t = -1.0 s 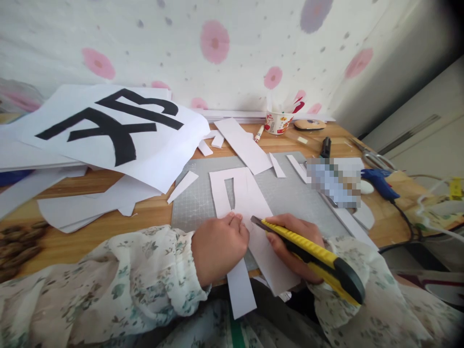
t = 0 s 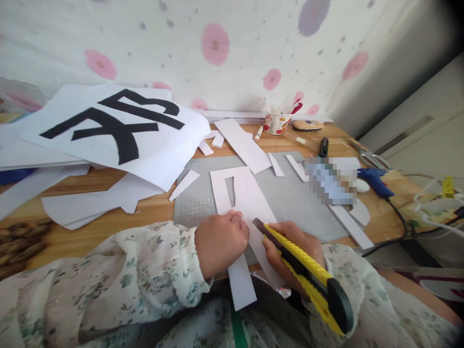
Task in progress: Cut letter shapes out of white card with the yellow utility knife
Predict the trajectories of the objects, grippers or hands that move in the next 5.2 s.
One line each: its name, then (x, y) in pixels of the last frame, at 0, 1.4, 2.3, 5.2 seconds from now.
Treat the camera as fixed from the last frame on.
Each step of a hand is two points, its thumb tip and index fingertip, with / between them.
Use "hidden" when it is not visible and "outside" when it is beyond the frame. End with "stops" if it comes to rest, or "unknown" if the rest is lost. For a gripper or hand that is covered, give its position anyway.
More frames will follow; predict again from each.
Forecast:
yellow utility knife: (304, 269) (300, 223) (315, 214) (315, 214)
white card letter shape with slots: (249, 226) (250, 218) (252, 219) (235, 203)
left hand: (237, 228)/(240, 225) (238, 219)/(246, 212) (240, 228)/(243, 217) (229, 202)/(226, 222)
right hand: (268, 240)/(269, 234) (295, 204)/(279, 198) (274, 218)/(267, 212) (255, 272)/(248, 252)

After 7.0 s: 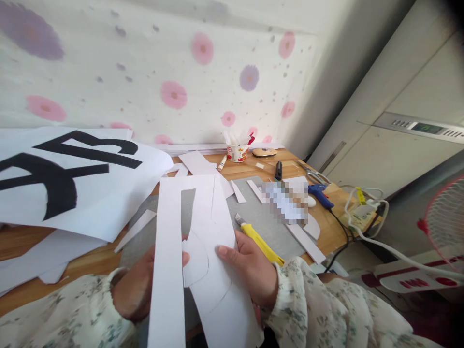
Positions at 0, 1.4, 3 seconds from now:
white card letter shape with slots: (199, 256) (198, 256) (188, 249)
left hand: (195, 254)/(199, 245) (196, 245)/(194, 235) (190, 239)/(183, 223)
right hand: (216, 247)/(210, 238) (214, 250)/(206, 239) (308, 214)/(301, 210)

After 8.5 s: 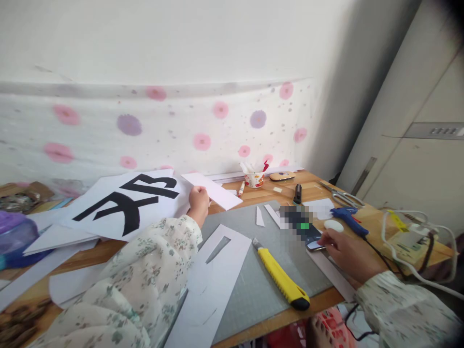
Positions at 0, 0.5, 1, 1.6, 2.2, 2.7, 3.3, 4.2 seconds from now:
yellow utility knife: (280, 276) (280, 276) (280, 276) (280, 276) (280, 276) (287, 279) (233, 244) (196, 231)
white card letter shape with slots: (207, 285) (207, 285) (198, 292) (205, 279) (215, 252) (213, 276) stops
wide rectangular white card strip: (212, 190) (190, 181) stops
left hand: (213, 186)/(209, 185) (220, 238)/(219, 218) outside/(205, 320) outside/(213, 318) (197, 300)/(220, 278) (326, 338)/(291, 299) (241, 278)/(242, 252) (198, 243)/(198, 231)

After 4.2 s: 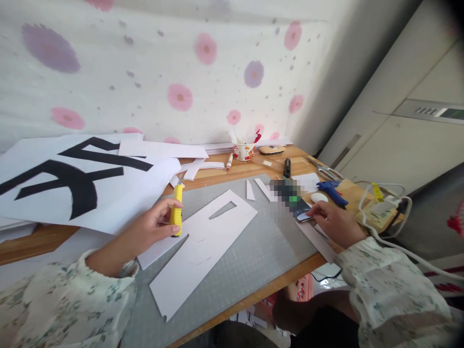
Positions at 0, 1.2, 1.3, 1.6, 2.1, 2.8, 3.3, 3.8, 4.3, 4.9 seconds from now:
yellow utility knife: (177, 209) (178, 210) (179, 210) (180, 209) (200, 256) (252, 256) (270, 218) (254, 220) (249, 228) (249, 243)
white card letter shape with slots: (196, 242) (196, 242) (196, 242) (196, 242) (196, 242) (194, 259) (221, 260) stops
left hand: (181, 224)/(181, 210) (181, 227)/(182, 209) (181, 229)/(183, 209) (182, 231)/(185, 212) (199, 297)/(215, 255) (187, 246)/(187, 231) (205, 262)/(213, 237) (208, 264)/(215, 248) (210, 264)/(216, 244) (214, 258)/(212, 243)
right hand: (317, 214)/(311, 215) (315, 216)/(311, 217) (314, 215)/(311, 216) (314, 213)/(311, 216) (238, 250)/(214, 237) (251, 248)/(235, 230) (247, 219)/(245, 201) (235, 220)/(237, 213) (229, 226)/(232, 223) (232, 233)/(233, 233)

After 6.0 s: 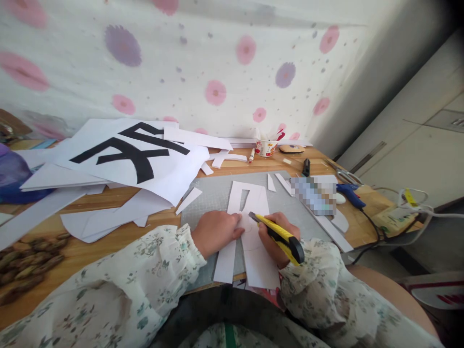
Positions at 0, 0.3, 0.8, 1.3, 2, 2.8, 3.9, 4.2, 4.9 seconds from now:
yellow utility knife: (278, 235) (279, 239) (289, 224) (291, 216) (295, 237) (298, 222) (307, 242) (302, 231) (301, 233)
left hand: (242, 230)/(237, 220) (242, 229)/(237, 220) (239, 232)/(236, 225) (240, 241)/(246, 209) (238, 246)/(245, 209) (242, 251)/(245, 214) (242, 247)/(246, 219) (243, 248)/(244, 219) (244, 248)/(245, 225)
right hand: (263, 223)/(264, 222) (263, 227)/(264, 227) (268, 218)/(270, 218) (267, 218)/(265, 213) (269, 228)/(267, 224) (272, 221)/(268, 218) (277, 232)/(273, 228) (272, 225)/(270, 223) (272, 226)/(270, 222)

